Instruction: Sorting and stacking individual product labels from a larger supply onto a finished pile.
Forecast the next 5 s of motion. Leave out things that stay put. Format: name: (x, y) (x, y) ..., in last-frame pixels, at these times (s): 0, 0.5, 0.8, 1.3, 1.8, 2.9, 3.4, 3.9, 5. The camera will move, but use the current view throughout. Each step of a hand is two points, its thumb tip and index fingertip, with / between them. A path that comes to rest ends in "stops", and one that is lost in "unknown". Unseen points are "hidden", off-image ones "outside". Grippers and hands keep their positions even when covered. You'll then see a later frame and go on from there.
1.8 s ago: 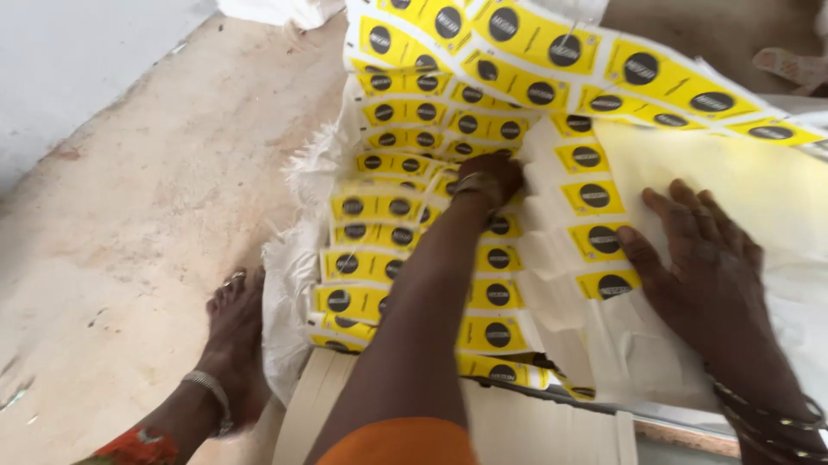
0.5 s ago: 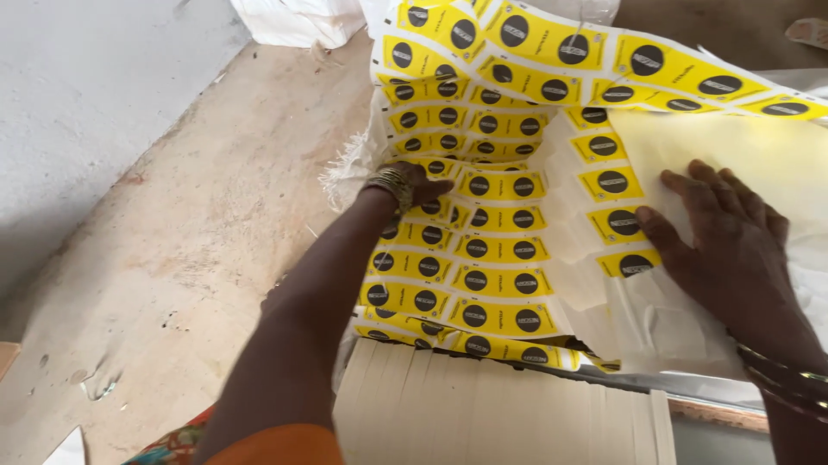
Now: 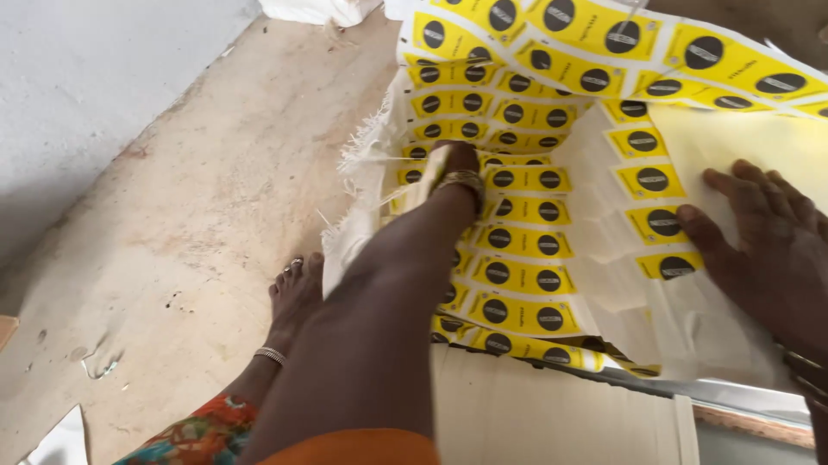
bunch of yellow Nescafe labels: (433, 174) (438, 189) (452, 193) (454, 185) (473, 158) (443, 185) (446, 203) (437, 198) (444, 200)
left hand: (455, 164)/(441, 170) (461, 151)/(438, 165) (485, 160)/(460, 144) (477, 171)/(456, 178) (487, 160)/(478, 157) (469, 144)/(446, 153) (458, 176)/(466, 166) (497, 177)/(486, 182) (478, 165)/(497, 144)
right hand: (684, 215)/(714, 177) (681, 220)/(712, 179) (679, 222)/(710, 179) (491, 246)/(501, 218) (498, 236)/(521, 197) (504, 228)/(525, 188) (508, 226)/(525, 193) (507, 229)/(528, 194) (498, 233)/(526, 195)

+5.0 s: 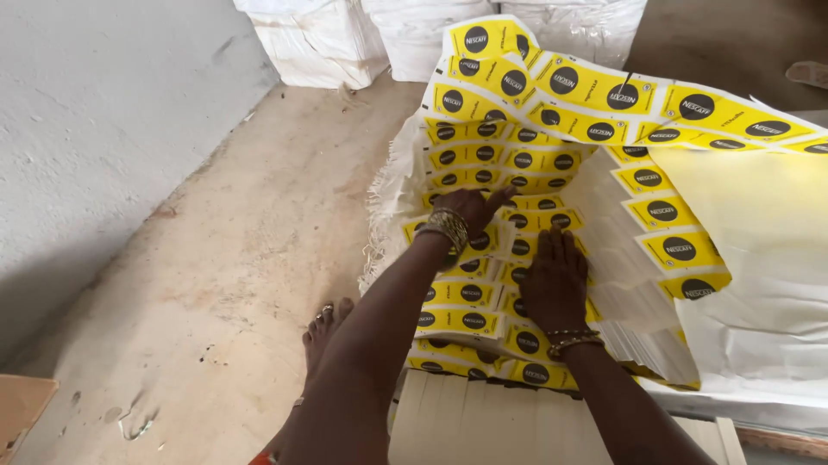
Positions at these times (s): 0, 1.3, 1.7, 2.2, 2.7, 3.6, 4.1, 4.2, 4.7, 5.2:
bunch of yellow Nescafe labels: (463, 238) (353, 193) (446, 326) (478, 405) (494, 383) (493, 425) (500, 428) (506, 427) (486, 433) (510, 431)
left hand: (494, 203)/(510, 182) (337, 202)/(333, 185) (387, 328)/(395, 302) (440, 394)/(445, 376) (444, 377)/(447, 363) (461, 410)/(468, 383) (453, 409)/(458, 391) (452, 407)/(457, 389) (457, 412)/(461, 393) (470, 405)/(465, 393)
right hand: (520, 267)/(543, 229) (523, 257)/(546, 220) (580, 277)/(508, 286) (531, 397)/(550, 371) (558, 373)/(566, 356) (538, 402)/(515, 394) (556, 391)/(554, 384) (571, 380)/(571, 366) (513, 382)/(527, 341) (565, 408)/(553, 408)

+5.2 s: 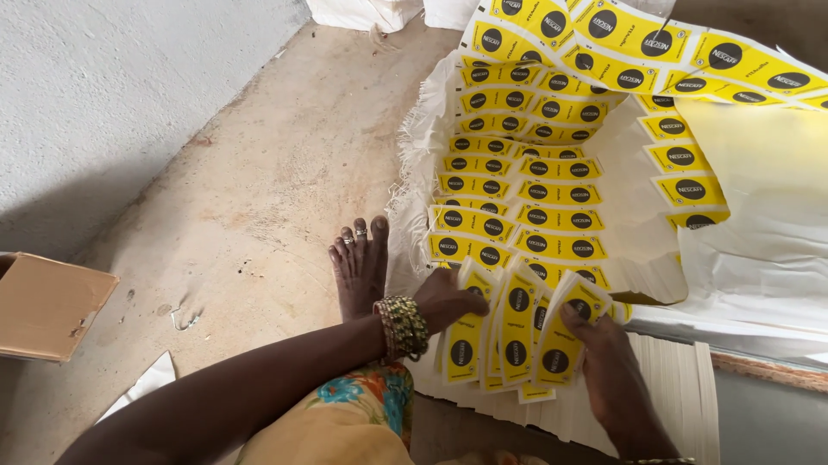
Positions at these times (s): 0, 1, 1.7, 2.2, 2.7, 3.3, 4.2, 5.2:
bunch of yellow Nescafe labels: (517, 331) (551, 326) (534, 316) (542, 301) (549, 296) (448, 294) (538, 318) (580, 309)
left hand: (484, 307)/(480, 302) (523, 320)/(524, 293) (523, 314)/(524, 289) (517, 299)/(518, 266) (521, 290)/(524, 269) (462, 267)/(459, 257) (536, 295)/(531, 280) (549, 264)/(547, 259)
right hand: (567, 311)/(556, 315) (606, 323)/(606, 314) (593, 311)/(572, 290) (554, 313)/(585, 304) (596, 294)/(598, 274) (806, 314)/(763, 302) (569, 303)/(548, 287) (609, 303)/(598, 285)

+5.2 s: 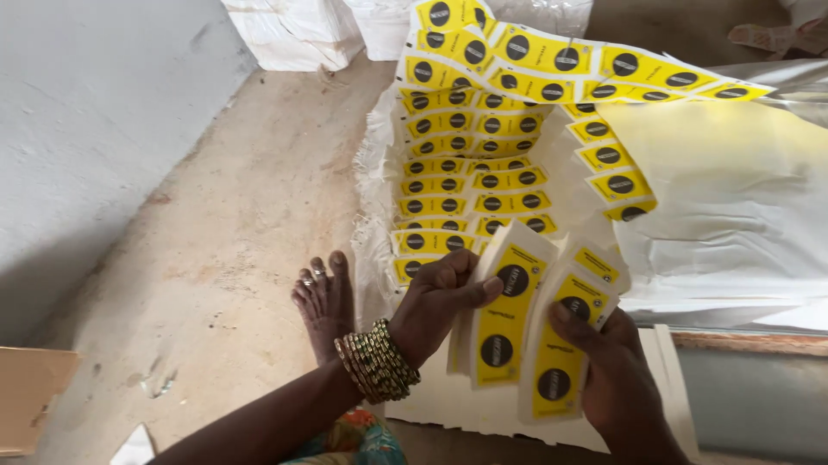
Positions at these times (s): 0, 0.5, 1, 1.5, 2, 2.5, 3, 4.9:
bunch of yellow Nescafe labels: (533, 323) (508, 335) (509, 335) (534, 308) (513, 342) (499, 335) (522, 315) (545, 296)
left hand: (497, 284)/(497, 278) (498, 315)/(502, 289) (499, 320)/(501, 304) (514, 291)/(509, 265) (486, 281)/(494, 275) (485, 298)/(491, 278) (504, 301)/(509, 278) (357, 244)/(347, 225)
right hand: (558, 314)/(550, 297) (521, 320)/(516, 307) (495, 344)/(513, 323) (505, 325)/(534, 293) (553, 313)/(533, 291) (526, 310)/(522, 294) (498, 338)/(553, 302) unknown

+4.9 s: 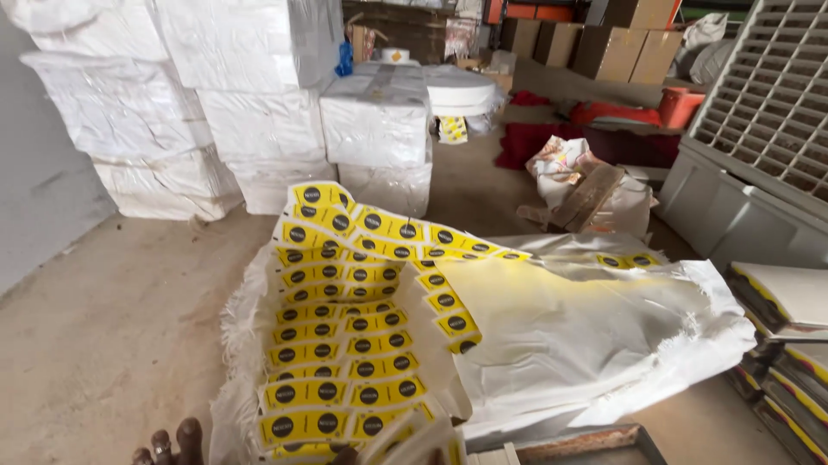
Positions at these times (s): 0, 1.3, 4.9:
bunch of yellow Nescafe labels: (411, 442) outside hidden
left hand: (206, 415)/(196, 392) outside/(262, 458) outside/(196, 448)

